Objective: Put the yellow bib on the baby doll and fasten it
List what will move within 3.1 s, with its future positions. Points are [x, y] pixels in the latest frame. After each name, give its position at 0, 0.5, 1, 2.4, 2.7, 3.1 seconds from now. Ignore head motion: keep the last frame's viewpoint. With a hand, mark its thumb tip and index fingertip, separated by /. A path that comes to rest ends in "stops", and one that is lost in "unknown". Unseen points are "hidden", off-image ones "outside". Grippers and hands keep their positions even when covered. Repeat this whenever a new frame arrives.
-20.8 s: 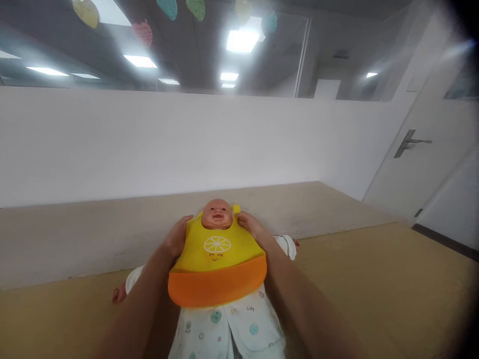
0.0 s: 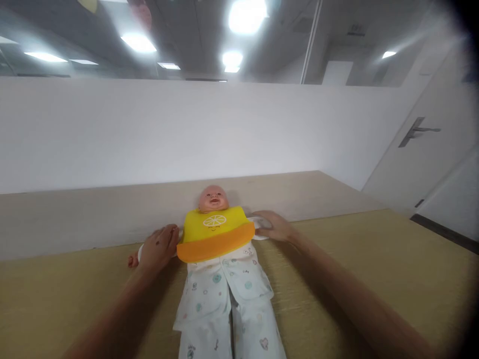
left hand: [174, 237]/[179, 235] [172, 236]/[171, 241] [165, 258]/[169, 248] unknown
right hand: [256, 229]/[252, 215] [259, 227]/[254, 222] [271, 249]/[258, 238] [271, 290]/[266, 286] [274, 293]/[270, 294] [275, 297]/[259, 286]

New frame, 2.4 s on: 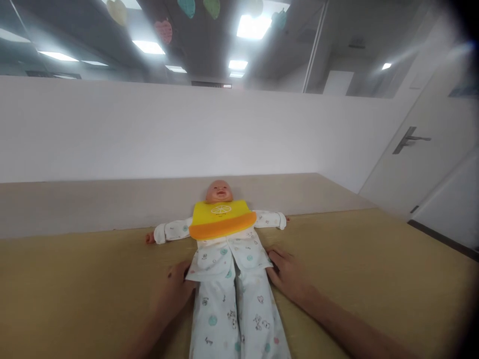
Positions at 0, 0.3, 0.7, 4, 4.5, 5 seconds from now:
right hand: [269, 265]/[264, 263] [272, 268]/[268, 269] [272, 267]/[259, 257] [257, 274]/[258, 242] stops

